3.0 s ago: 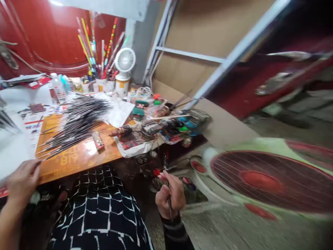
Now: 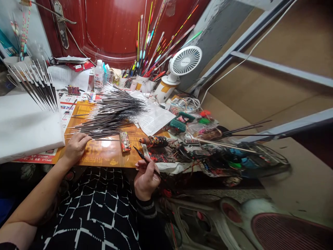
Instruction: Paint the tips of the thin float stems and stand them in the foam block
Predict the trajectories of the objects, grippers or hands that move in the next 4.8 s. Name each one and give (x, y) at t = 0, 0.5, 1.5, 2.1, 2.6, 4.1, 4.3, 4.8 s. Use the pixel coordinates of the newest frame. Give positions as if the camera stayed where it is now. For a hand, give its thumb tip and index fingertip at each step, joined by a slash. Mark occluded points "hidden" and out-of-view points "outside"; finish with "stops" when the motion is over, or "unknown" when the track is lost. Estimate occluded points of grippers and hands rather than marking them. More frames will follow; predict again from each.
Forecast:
thin dark paintbrush: (147, 162) (148, 161) (130, 176) (124, 171) (124, 170) (272, 174) (270, 175) (287, 184)
right hand: (153, 162)/(145, 159) (155, 162)/(147, 158) (125, 165)/(124, 159) (122, 162)/(121, 156) (122, 162)/(122, 155) (255, 163)/(241, 162) (250, 164)/(237, 162) (270, 169)/(250, 168)

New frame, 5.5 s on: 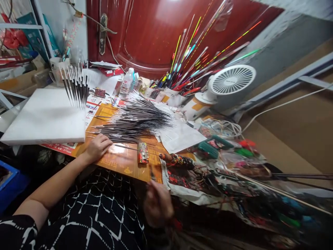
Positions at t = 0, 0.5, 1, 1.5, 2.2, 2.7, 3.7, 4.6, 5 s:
thin dark paintbrush: (156, 194) (117, 176) (116, 174) (116, 172) (116, 173) (116, 172) (117, 178) stops
thin black float stem: (120, 146) (119, 147) (119, 146) (119, 146) (119, 146) (119, 146) (57, 90) (66, 88) hidden
left hand: (111, 144)/(113, 144) (112, 145)/(113, 146) (112, 145)/(112, 146) (112, 144)/(113, 145) (111, 144)/(113, 145) (112, 145)/(113, 145) (52, 71)/(56, 77) (67, 78)/(70, 80) (104, 142)/(104, 141)
right hand: (150, 187)/(151, 182) (115, 169)/(115, 162) (114, 167)/(114, 161) (114, 167)/(114, 160) (114, 168)/(114, 161) (114, 168)/(114, 160) (114, 173)/(112, 168) (113, 172)/(111, 167) (115, 170)/(113, 164)

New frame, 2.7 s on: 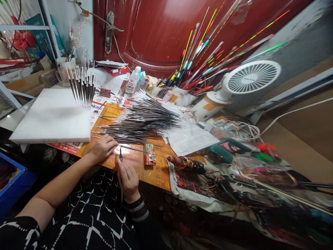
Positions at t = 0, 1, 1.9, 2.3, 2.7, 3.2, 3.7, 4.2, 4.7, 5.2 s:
thin dark paintbrush: (121, 174) (122, 180) (122, 182) (124, 182) (134, 184) (161, 191) (160, 169) (159, 165) (159, 165) (150, 181)
thin black float stem: (125, 147) (63, 90) (72, 88) hidden hidden hidden hidden hidden hidden hidden
thin black float stem: hidden hidden hidden hidden hidden (119, 141) (125, 143) (126, 143) (127, 143) (126, 145)
left hand: (117, 145)/(118, 146) (59, 71)/(62, 77) (73, 77)/(76, 79) (109, 142)/(109, 142) (107, 139)/(108, 139) (110, 139)/(111, 141) (115, 142)/(116, 143) (116, 141)/(117, 142) (117, 141)/(118, 140) (119, 144)/(119, 143)
right hand: (119, 169)/(120, 161) (119, 174)/(118, 169) (119, 173)/(117, 168) (121, 171)/(119, 165) (128, 176)/(128, 169) (156, 180)/(159, 173) (157, 167)/(163, 158) (156, 164)/(164, 154) (157, 164)/(165, 153) (146, 171)/(150, 164)

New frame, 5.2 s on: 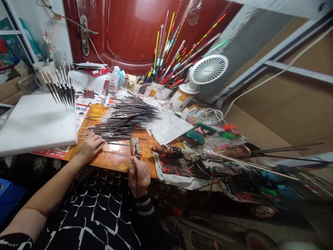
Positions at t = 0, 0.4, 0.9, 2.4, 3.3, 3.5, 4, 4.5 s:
thin dark paintbrush: (136, 174) (112, 173) (109, 173) (109, 172) (134, 174) stops
right hand: (133, 165)/(134, 158) (109, 168)/(108, 161) (108, 167)/(105, 161) (108, 168)/(105, 161) (131, 167)/(131, 161) stops

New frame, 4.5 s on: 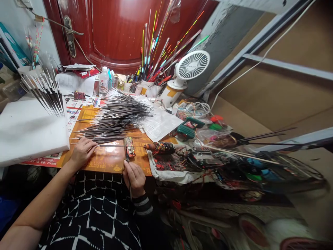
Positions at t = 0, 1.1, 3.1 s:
thin black float stem: (106, 145) (106, 145) (31, 101)
left hand: (97, 146)/(98, 146) (97, 145)/(98, 146) (31, 90)/(35, 94)

